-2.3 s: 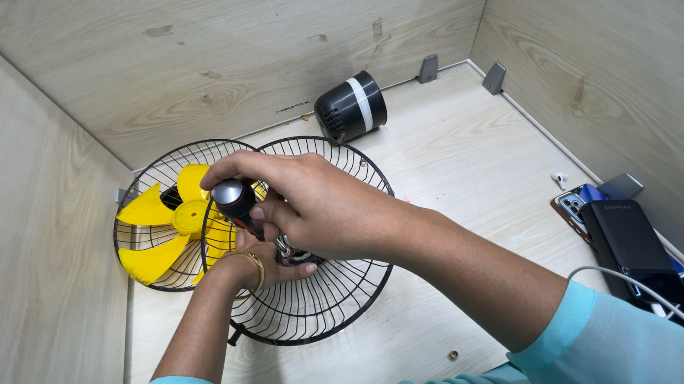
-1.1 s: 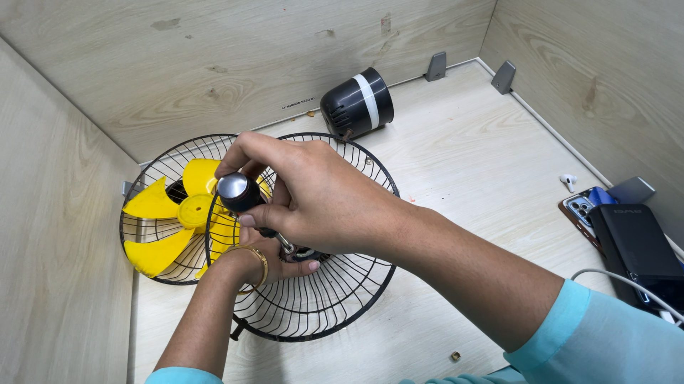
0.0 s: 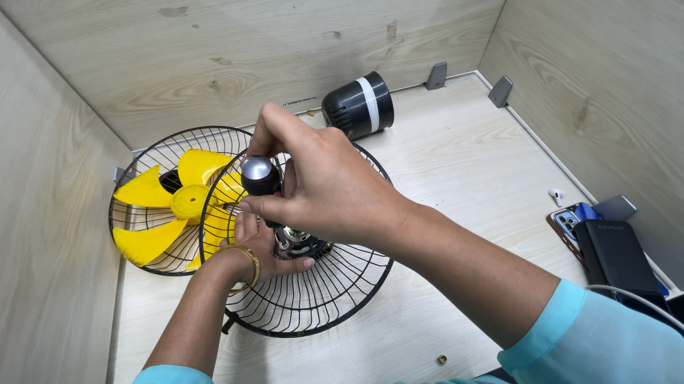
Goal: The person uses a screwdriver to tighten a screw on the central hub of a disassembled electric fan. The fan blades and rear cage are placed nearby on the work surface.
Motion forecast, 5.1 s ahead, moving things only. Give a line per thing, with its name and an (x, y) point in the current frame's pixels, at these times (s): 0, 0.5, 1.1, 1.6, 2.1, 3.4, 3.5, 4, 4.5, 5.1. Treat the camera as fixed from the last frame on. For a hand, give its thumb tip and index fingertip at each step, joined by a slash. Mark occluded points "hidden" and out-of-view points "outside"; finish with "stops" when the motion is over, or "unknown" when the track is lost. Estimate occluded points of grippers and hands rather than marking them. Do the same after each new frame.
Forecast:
black and red screwdriver: (266, 190) (252, 189) (253, 194) (253, 195) (247, 192) (247, 195) (248, 192) (248, 187) (241, 198) (251, 188)
left hand: (314, 268)/(264, 211) (309, 272)/(260, 222) (311, 275)/(259, 225) (310, 272)/(259, 233) (311, 269)/(263, 241) (315, 274)/(274, 220) (313, 278)/(280, 218) (314, 273)/(269, 220) (309, 283)/(265, 204) (309, 280)/(256, 207)
right hand: (257, 202)/(262, 156) (247, 202)/(236, 155) (251, 205)/(232, 159) (253, 208)/(243, 161) (251, 206)/(241, 162) (248, 201)/(206, 161) (255, 196)/(223, 161) (243, 195)/(211, 157) (237, 196)/(183, 155) (249, 201)/(233, 161)

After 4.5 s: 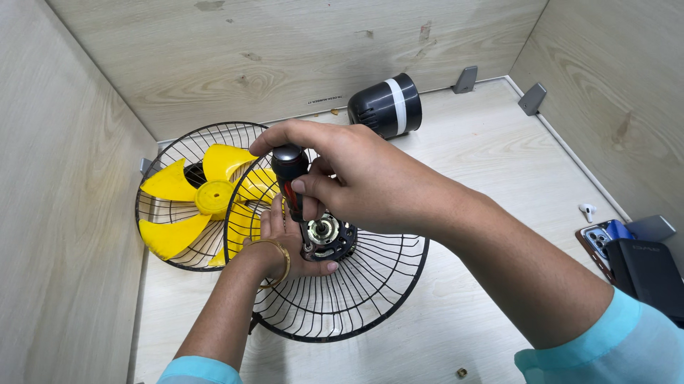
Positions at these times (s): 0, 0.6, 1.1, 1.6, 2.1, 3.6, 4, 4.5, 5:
black and red screwdriver: (293, 186) (298, 178) (284, 186) (290, 185) (280, 193) (280, 189) (273, 187) stops
left hand: (337, 276)/(296, 197) (337, 273)/(287, 199) (339, 269)/(306, 216) (340, 269)/(300, 212) (344, 272)/(318, 215) (344, 271)/(303, 230) (344, 272)/(308, 215) (343, 272)/(298, 221) (343, 273)/(301, 219)
right hand: (288, 184)/(243, 141) (297, 190)/(281, 151) (290, 196)/(261, 157) (294, 186)/(250, 145) (275, 206)/(256, 146) (280, 208)/(257, 152) (280, 201)/(260, 153) (277, 191)/(249, 154) (277, 180)/(236, 146)

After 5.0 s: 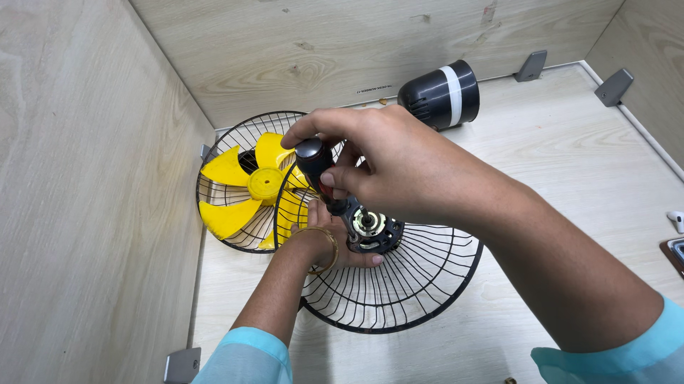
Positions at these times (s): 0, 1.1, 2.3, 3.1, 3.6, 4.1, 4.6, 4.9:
black and red screwdriver: (322, 177) (331, 173) (335, 177) (339, 175) (333, 181) stops
left hand: (383, 268)/(343, 211) (380, 267)/(340, 194) (380, 265)/(336, 192) (380, 265)/(334, 190) (379, 266)/(343, 195) (381, 265)/(345, 190) (382, 265)/(356, 197) (382, 264)/(347, 205)
right hand: (326, 171)/(289, 136) (317, 180)/(292, 130) (338, 184)/(311, 143) (338, 175)/(318, 130) (341, 185)/(312, 146) (338, 180)/(299, 140) (326, 189)/(299, 144) (340, 185)/(323, 139)

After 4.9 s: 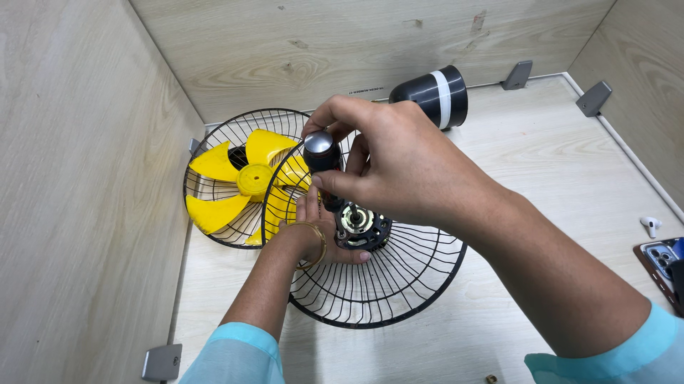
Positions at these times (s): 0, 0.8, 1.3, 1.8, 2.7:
left hand: (370, 263)/(335, 204) (369, 261)/(341, 201) (367, 264)/(338, 200) (366, 262)/(326, 193) (366, 261)/(333, 194)
right hand: (333, 180)/(317, 134) (333, 179)/(301, 126) (328, 176)/(310, 127) (326, 172)/(320, 128) (334, 178)/(294, 135)

